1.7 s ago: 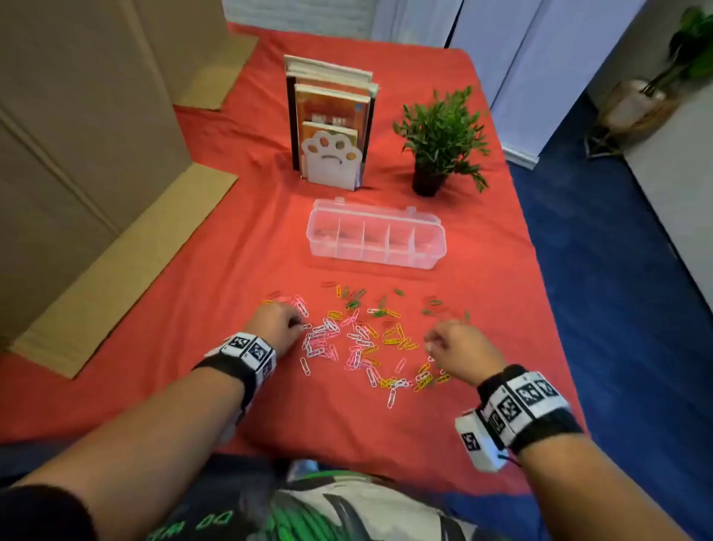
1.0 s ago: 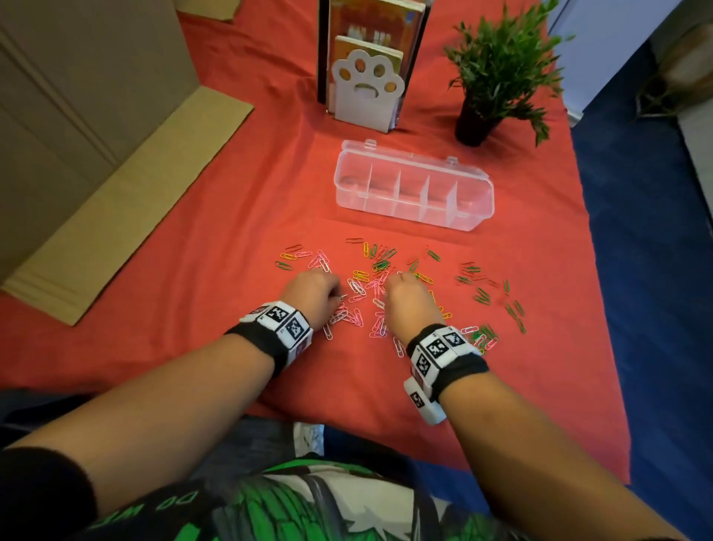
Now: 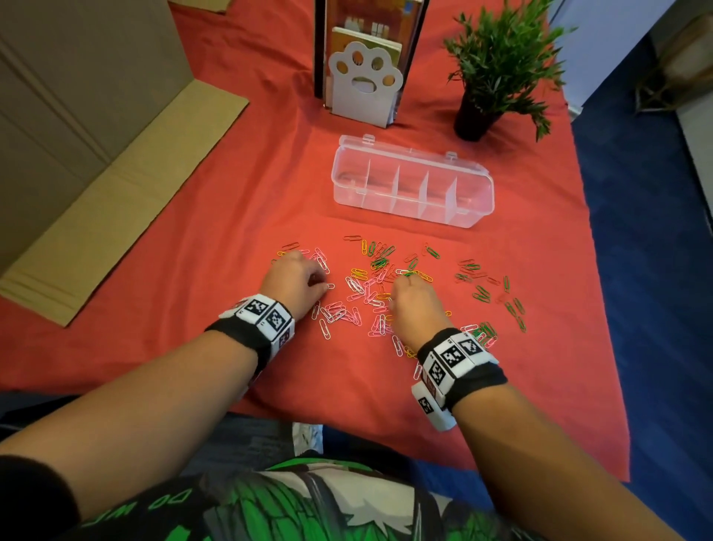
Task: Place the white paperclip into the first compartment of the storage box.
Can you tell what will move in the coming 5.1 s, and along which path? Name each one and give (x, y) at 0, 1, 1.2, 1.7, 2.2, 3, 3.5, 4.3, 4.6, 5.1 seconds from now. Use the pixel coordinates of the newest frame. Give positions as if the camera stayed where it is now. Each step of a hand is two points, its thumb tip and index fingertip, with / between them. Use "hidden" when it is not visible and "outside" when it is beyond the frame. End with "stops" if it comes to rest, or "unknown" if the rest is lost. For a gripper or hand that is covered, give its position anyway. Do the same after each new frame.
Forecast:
left hand: (325, 283)/(324, 275) (308, 260)/(323, 263) (314, 258)/(308, 266) (316, 282)/(304, 273) (319, 282)/(310, 274) (319, 284)/(326, 276) (328, 267)/(330, 262) (314, 270)/(324, 268) (336, 283)/(332, 284) (319, 292)/(322, 288)
right hand: (400, 306)/(395, 291) (350, 280)/(359, 270) (358, 278)/(352, 267) (356, 265)/(352, 271) (353, 287)/(349, 273) (369, 267)/(365, 266) (371, 270)/(372, 271) (405, 265)/(405, 266) (428, 268)/(428, 269) (451, 278)/(439, 280)

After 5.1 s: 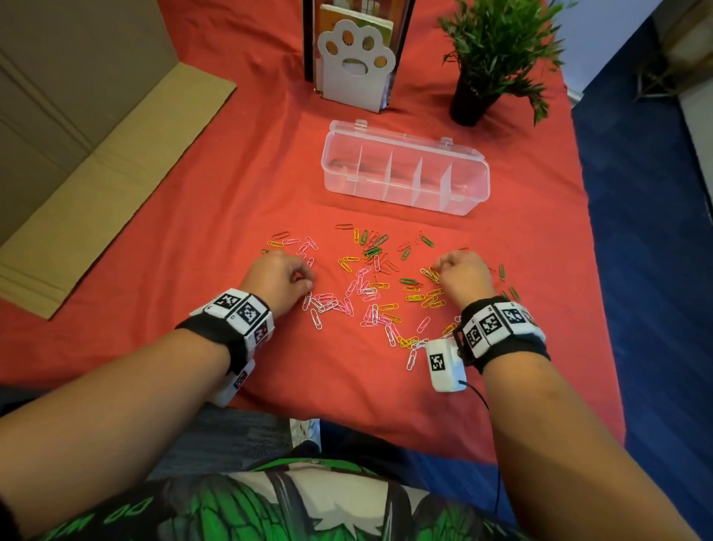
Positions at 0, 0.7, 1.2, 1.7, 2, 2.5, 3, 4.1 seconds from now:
bunch of white paperclips: hidden hidden (304, 296) hidden hidden hidden (297, 292) (327, 313)
bunch of white paperclips: hidden (426, 272) (417, 283) (408, 294) (403, 301) hidden hidden hidden
left hand: (310, 282)/(313, 278) (325, 295)/(322, 294) (319, 271)/(319, 279) (307, 285)/(317, 279) (299, 268)/(314, 275) (312, 297)/(311, 294) (304, 277)/(314, 278) (345, 291)/(358, 288)
right hand: (445, 267)/(433, 269) (427, 264)/(429, 261) (389, 312)/(387, 318) (382, 305)/(379, 306) (393, 288)/(388, 273) (379, 297)/(372, 285) (376, 294)/(369, 281) (424, 351)/(430, 341)

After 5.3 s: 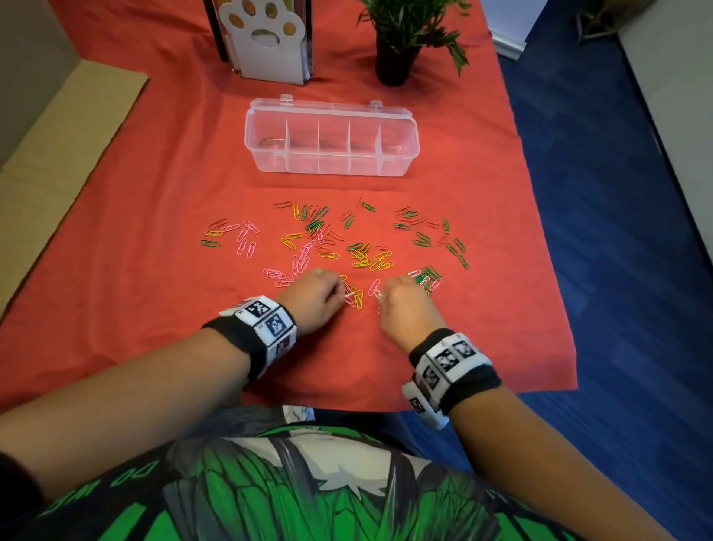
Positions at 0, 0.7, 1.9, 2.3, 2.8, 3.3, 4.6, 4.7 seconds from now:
bunch of white paperclips: hidden hidden (363, 283) (358, 280) (352, 275) (346, 270) hidden hidden
left hand: (342, 294)/(340, 296) (403, 245)/(400, 259) (384, 260)/(388, 264) (395, 291)/(395, 290) (397, 291)/(390, 291) (351, 252)/(375, 251) (267, 157)/(271, 137) (263, 156)/(268, 139)
right hand: (384, 296)/(386, 293) (434, 271)/(428, 264) (427, 283)/(434, 280) (425, 279)/(430, 274) (431, 285)/(429, 275) (425, 274)/(420, 266) (408, 270)/(414, 259) (412, 267)/(411, 259)

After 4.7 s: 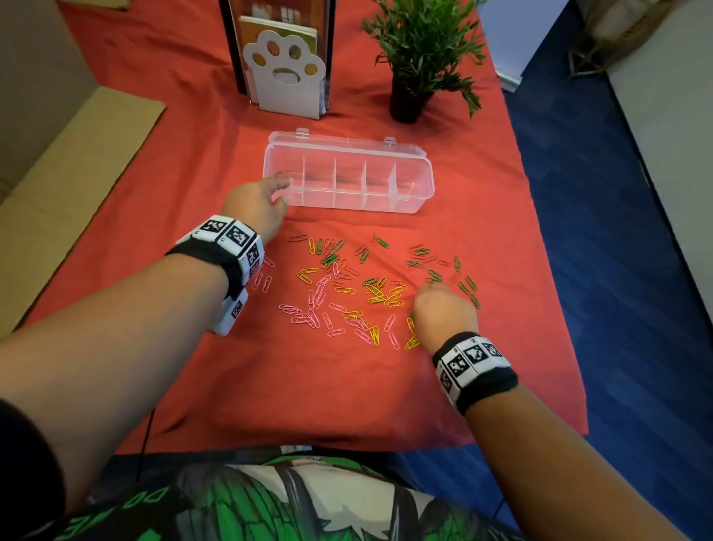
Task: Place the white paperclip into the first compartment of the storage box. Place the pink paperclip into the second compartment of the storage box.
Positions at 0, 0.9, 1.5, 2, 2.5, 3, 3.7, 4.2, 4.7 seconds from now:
left hand: (284, 194)/(288, 177) (257, 150)/(273, 142) (230, 264)/(236, 257) (262, 273)/(265, 266) (260, 277)/(268, 275) (296, 283)/(291, 293) (292, 301)/(298, 299) (331, 299)/(325, 302) (326, 304)/(331, 300)
right hand: (425, 306)/(424, 297) (334, 178)/(319, 159) (291, 159)/(270, 147) (301, 320)/(309, 289) (332, 292)/(327, 294) (364, 300)/(358, 307) (354, 304)/(349, 303) (362, 317)/(359, 321) (360, 321)/(364, 324)

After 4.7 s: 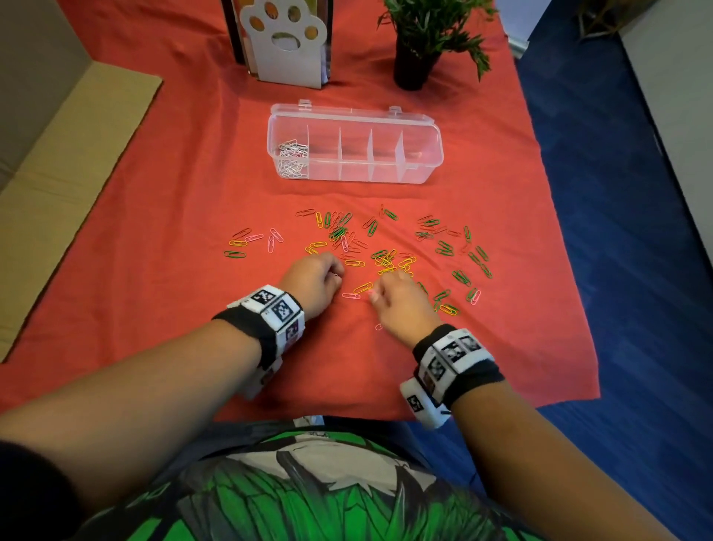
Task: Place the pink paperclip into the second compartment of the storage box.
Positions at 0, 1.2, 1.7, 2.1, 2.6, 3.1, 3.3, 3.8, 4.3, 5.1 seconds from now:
left hand: (336, 277)/(341, 273) (328, 259)/(340, 249) (305, 262)/(291, 262) (305, 268)/(301, 272) (262, 223)/(258, 235) (284, 235)/(291, 248) (288, 240)/(301, 238) (406, 289)/(398, 285) (393, 272)/(400, 277) (372, 288)/(371, 289)
right hand: (372, 293)/(375, 296) (386, 271)/(381, 258) (345, 238)/(352, 226) (356, 239)/(353, 239) (329, 276)/(346, 261) (367, 270)/(362, 259) (413, 254)/(411, 257) (411, 316)/(409, 306) (484, 295)/(491, 297) (478, 290)/(474, 284)

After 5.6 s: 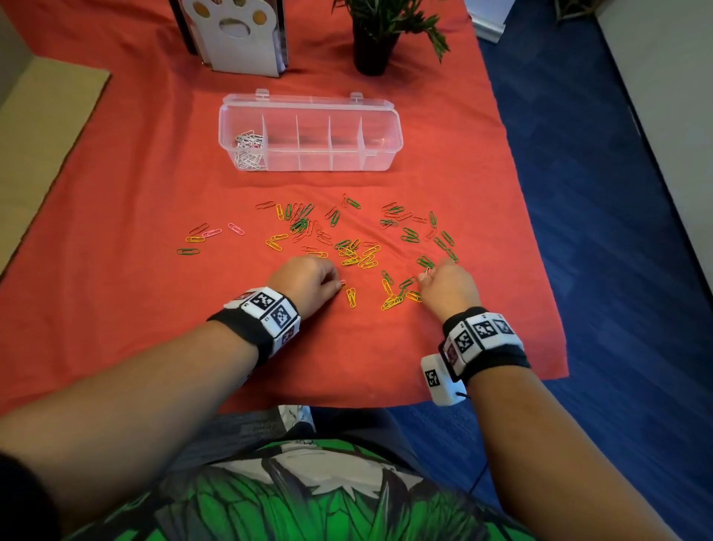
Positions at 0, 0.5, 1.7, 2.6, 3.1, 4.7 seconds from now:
bunch of pink paperclips: hidden (292, 256) hidden (195, 237) hidden (193, 198)
bunch of pink paperclips: hidden (405, 260) hidden hidden (296, 211) (275, 138)
left hand: (341, 282)/(337, 280) (297, 252)/(303, 252) (287, 288)/(279, 296) (191, 209)/(204, 199) (214, 227)/(214, 224) (193, 183)/(200, 178)
right hand: (425, 274)/(437, 276) (407, 265)/(409, 263) (366, 246)/(354, 251) (247, 215)/(250, 220) (287, 201)/(274, 186) (284, 122)/(279, 108)

